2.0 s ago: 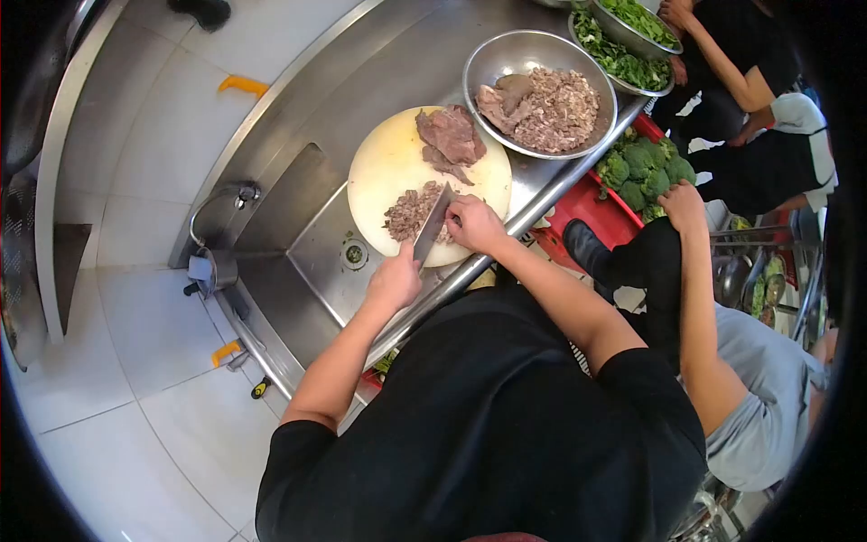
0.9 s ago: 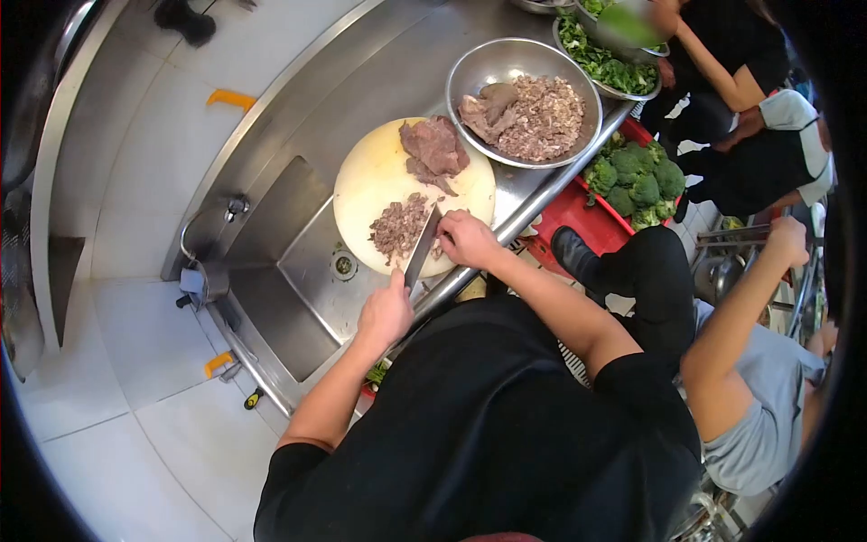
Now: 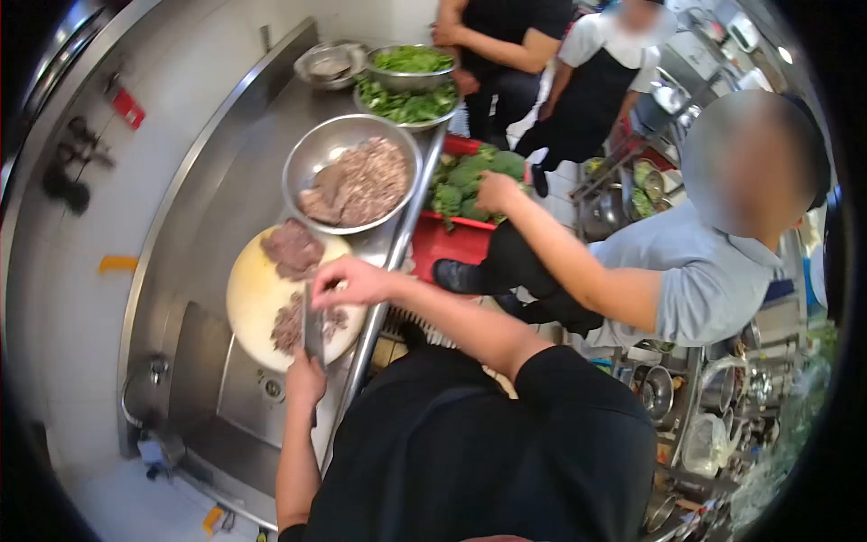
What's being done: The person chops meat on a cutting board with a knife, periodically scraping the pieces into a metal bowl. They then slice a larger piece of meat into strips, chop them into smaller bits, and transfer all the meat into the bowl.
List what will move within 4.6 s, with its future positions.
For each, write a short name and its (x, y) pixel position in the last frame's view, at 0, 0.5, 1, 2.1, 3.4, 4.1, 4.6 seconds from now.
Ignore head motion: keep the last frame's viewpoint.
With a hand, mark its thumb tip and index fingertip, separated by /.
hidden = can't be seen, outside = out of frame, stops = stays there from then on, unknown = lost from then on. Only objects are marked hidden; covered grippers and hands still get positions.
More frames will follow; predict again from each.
steel cleaver with wooden handle: (313, 333) (309, 324) (317, 346) (324, 322) (329, 325) (334, 324) (305, 328)
left hand: (315, 359)/(304, 351) (314, 364)/(303, 356) (323, 384)/(313, 380) (325, 357)/(316, 353) (328, 360)/(321, 357) (334, 361)/(326, 359) (312, 359)/(302, 356)
right hand: (318, 307)/(316, 305) (333, 335)/(328, 316) (331, 327)/(327, 321) (342, 321)/(338, 316) (348, 319)/(346, 316) (353, 316)/(353, 314) (341, 289)/(334, 262)

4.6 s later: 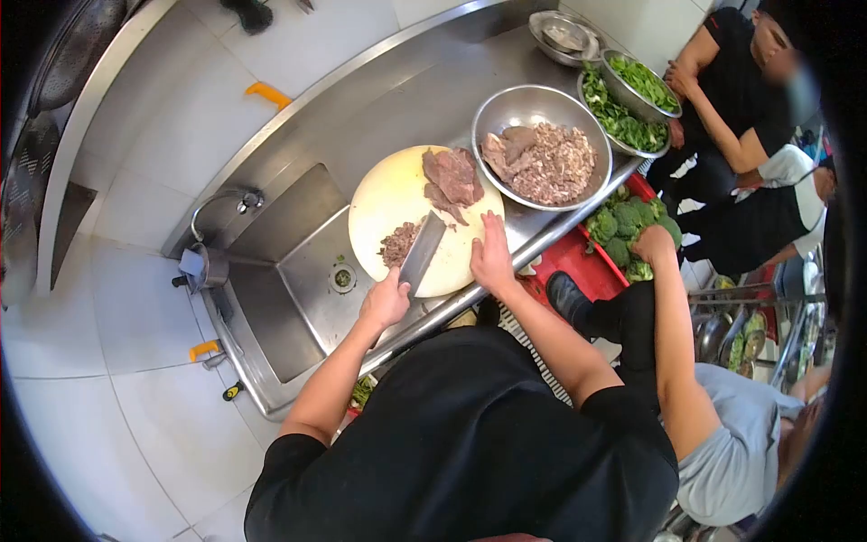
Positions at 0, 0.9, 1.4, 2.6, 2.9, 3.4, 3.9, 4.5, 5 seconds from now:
steel cleaver with wooden handle: (420, 255) (399, 271) (398, 260) (500, 162) (369, 230) (378, 272) (459, 239) (355, 237) (359, 285)
narrow dark strip of meat: (443, 203) (443, 203) (443, 203) (443, 203) (443, 203) (443, 203) (443, 203) (429, 180) (408, 195)
left hand: (408, 285)/(400, 277) (400, 278)/(400, 278) (403, 278)/(405, 279) (486, 180)/(485, 182) (361, 246)/(365, 250) (366, 288)/(372, 289) (450, 256)/(452, 261) (360, 260)/(359, 260) (363, 311)/(363, 310)
right hand: (476, 243)/(485, 216) (386, 251)/(403, 216) (390, 238)/(401, 213) (564, 126)/(577, 110) (435, 213)/(430, 202) (442, 239)/(438, 229) (489, 201)/(483, 193) (429, 200)/(421, 189) (407, 205)/(408, 202)

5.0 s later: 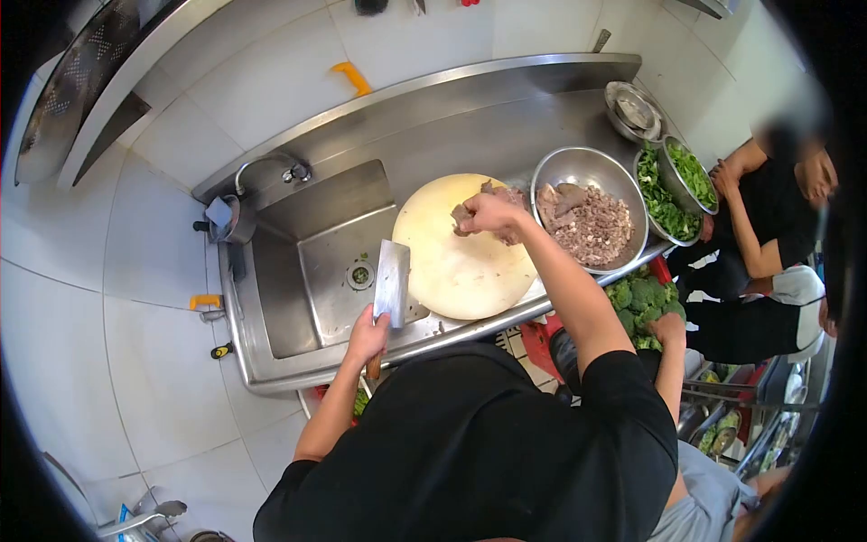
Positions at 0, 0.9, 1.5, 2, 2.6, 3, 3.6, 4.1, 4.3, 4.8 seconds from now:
steel cleaver with wooden handle: (390, 289) (410, 271) (411, 268) (418, 275) (436, 270) (435, 278) (444, 270) (453, 261) (445, 251) (436, 275)
narrow dark strip of meat: (462, 218) (451, 270) (467, 234) (441, 274) (440, 278) (439, 282) (441, 282) (445, 284) (447, 263) (447, 263)
left hand: (388, 314)/(387, 313) (394, 297)/(389, 288) (398, 291)/(390, 285) (403, 305)/(396, 298) (415, 303)/(409, 296) (409, 310)/(405, 302) (422, 300)/(416, 292) (434, 286)/(427, 279) (427, 273)/(419, 267) (418, 301)/(413, 295)
right hand: (462, 228)/(462, 225) (467, 270)/(470, 249) (465, 237)/(463, 227) (458, 290)/(457, 284) (440, 286)/(443, 280) (443, 287)/(444, 280) (444, 292)/(444, 289) (447, 293)/(449, 290) (453, 293)/(454, 290) (510, 242)/(512, 232)

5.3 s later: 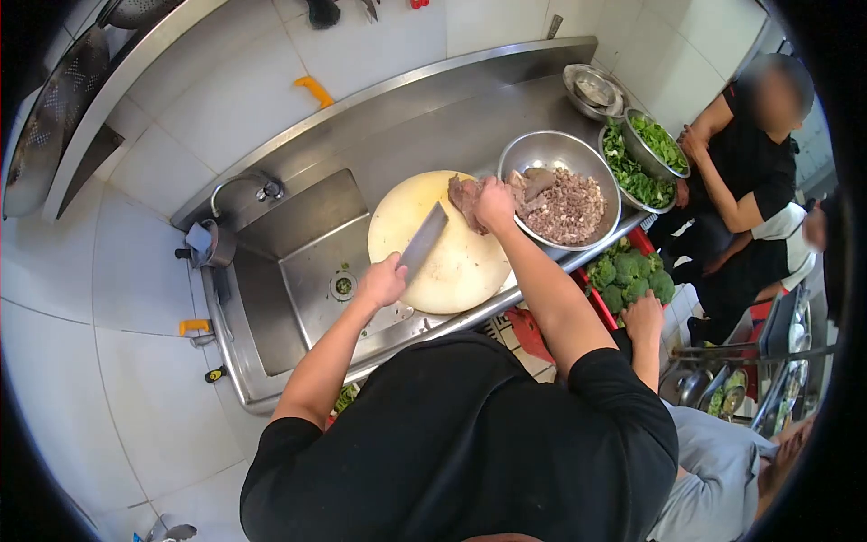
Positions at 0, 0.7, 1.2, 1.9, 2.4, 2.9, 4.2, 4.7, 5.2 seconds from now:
steel cleaver with wooden handle: (421, 244) (415, 267) (413, 269) (434, 269) (437, 262) (427, 289) (440, 277) stops
small pinkish slice of meat: (474, 198) (474, 198) (440, 281) (437, 283) (439, 280) (441, 279) (445, 283) stops
left hand: (406, 269)/(399, 264) (404, 290)/(397, 287) (400, 289)/(394, 288) (418, 301)/(410, 297) (420, 292)/(413, 285) (409, 320)/(401, 314) (422, 304)/(415, 295) (418, 311)/(411, 305) (427, 307)/(419, 302)
right hand: (471, 198)/(488, 181) (471, 198)/(473, 193) (460, 273)/(444, 265) (444, 282)/(445, 274) (447, 283)/(449, 274) (448, 285)/(450, 279) (451, 286)/(454, 279) (452, 288)/(453, 281) (456, 290)/(457, 286)

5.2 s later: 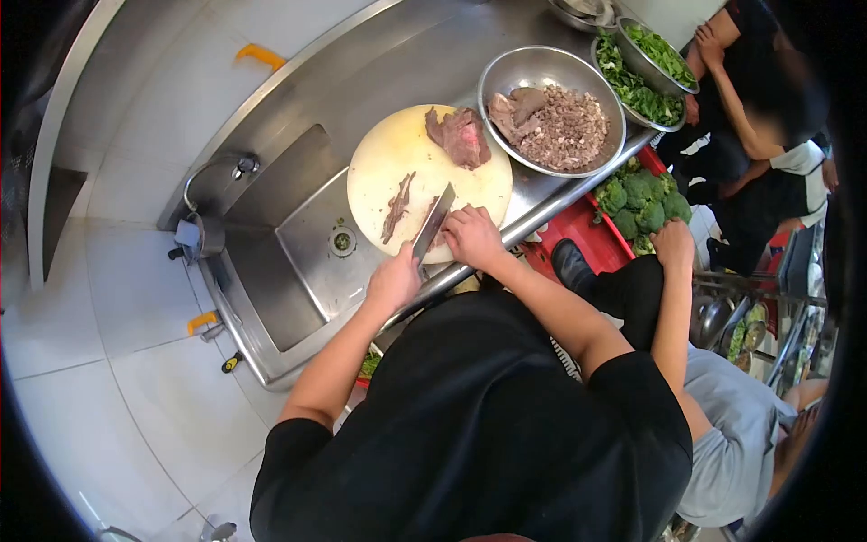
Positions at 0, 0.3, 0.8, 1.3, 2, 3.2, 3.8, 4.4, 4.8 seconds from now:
steel cleaver with wooden handle: (431, 226) (434, 233) (442, 245) (420, 231) (395, 229) (409, 210) (402, 219) (406, 217) (411, 236)
small pinkish slice of meat: (436, 230) (429, 220) (429, 220) (404, 211) hidden hidden hidden (406, 210) (406, 210)
broad flat slice of meat: (465, 138) (465, 138) (460, 132) (457, 136) (445, 211) (434, 221) (439, 209) (436, 221) (436, 219)
left hand: (416, 262)/(408, 257) (418, 268)/(409, 263) (425, 274)/(415, 272) (408, 264)/(400, 258) (383, 261)/(378, 259) (398, 249)/(391, 240) (393, 253)/(383, 242) (395, 255)/(387, 249) (396, 273)/(389, 270)
right hand: (447, 237)/(448, 232) (447, 236)/(449, 232) (462, 136)/(471, 126) (449, 127)/(456, 113) (449, 241)/(451, 224) (435, 222)/(433, 199) (437, 226)/(427, 214) (434, 254)/(433, 242) (426, 240)/(427, 227)

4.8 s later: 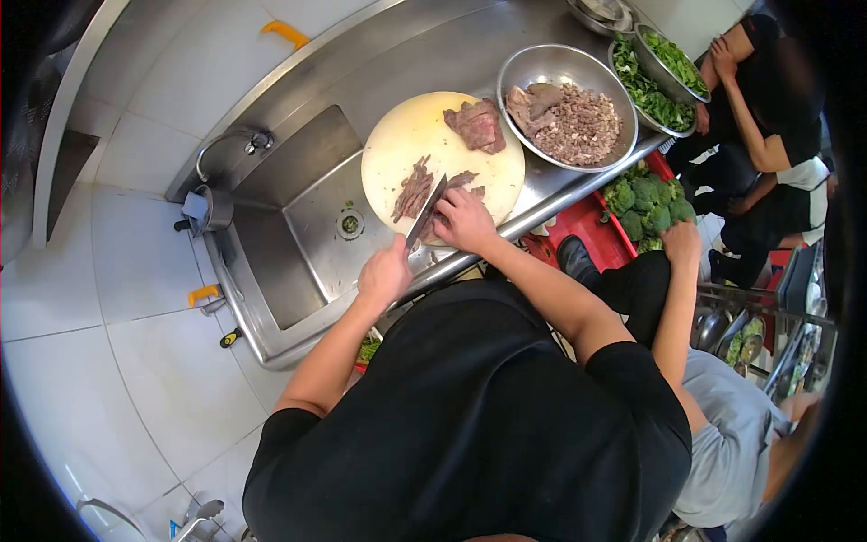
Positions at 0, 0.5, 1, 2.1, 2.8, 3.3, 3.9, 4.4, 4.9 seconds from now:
steel cleaver with wooden handle: (424, 215) (439, 191) (430, 198) (414, 243) (449, 182) (413, 247) (460, 176) (423, 242) (428, 186)
broad flat slice of meat: (448, 203) (451, 199) (451, 201) (454, 198) (459, 194) (456, 196) (465, 194) (457, 198) (451, 205)
left hand: (407, 252)/(400, 248) (423, 233)/(415, 224) (410, 234)/(403, 226) (396, 279)/(387, 271) (435, 218)/(427, 211) (394, 283)/(385, 276) (446, 209)/(438, 203) (404, 280)/(395, 273) (414, 224)/(405, 218)
right hand: (439, 222)/(440, 209) (440, 223)/(441, 210) (444, 225)/(445, 214) (448, 230)/(445, 218) (446, 228)/(446, 218) (447, 229)/(447, 219) (453, 230)/(452, 219) (453, 230)/(452, 220) (460, 230)/(460, 222)

